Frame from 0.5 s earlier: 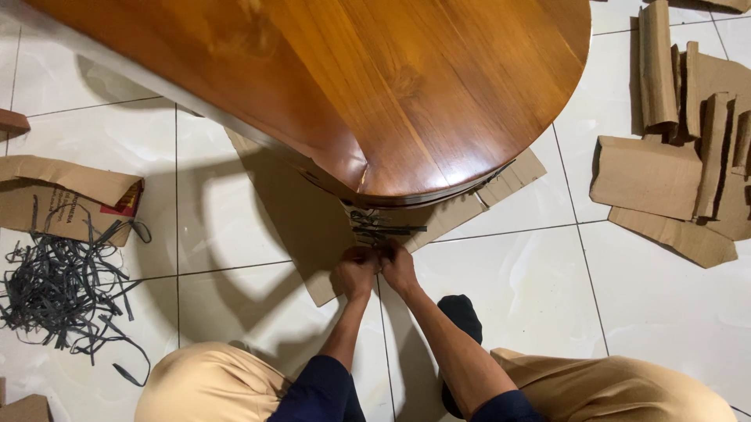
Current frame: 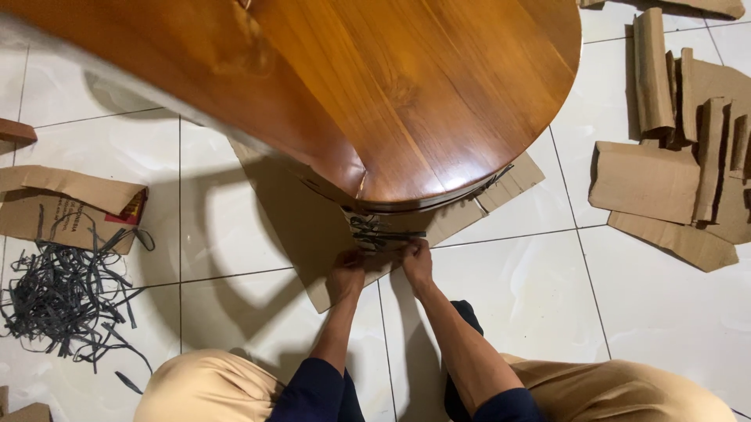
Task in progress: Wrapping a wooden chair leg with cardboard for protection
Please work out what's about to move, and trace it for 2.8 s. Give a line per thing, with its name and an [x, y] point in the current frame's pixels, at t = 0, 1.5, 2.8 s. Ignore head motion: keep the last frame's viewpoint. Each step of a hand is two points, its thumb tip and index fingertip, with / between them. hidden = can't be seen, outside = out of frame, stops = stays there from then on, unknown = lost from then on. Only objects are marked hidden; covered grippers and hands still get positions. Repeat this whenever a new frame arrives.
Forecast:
wooden chair with round seat: [408, 73] [413, 27] [408, 24]
black tying strap: [381, 253] [381, 302] [381, 302]
left hand: [363, 255]/[355, 257] [362, 24]/[286, 13] [360, 70]/[305, 70]
right hand: [411, 246]/[411, 242] [563, 19]/[554, 32] [571, 21]/[557, 36]

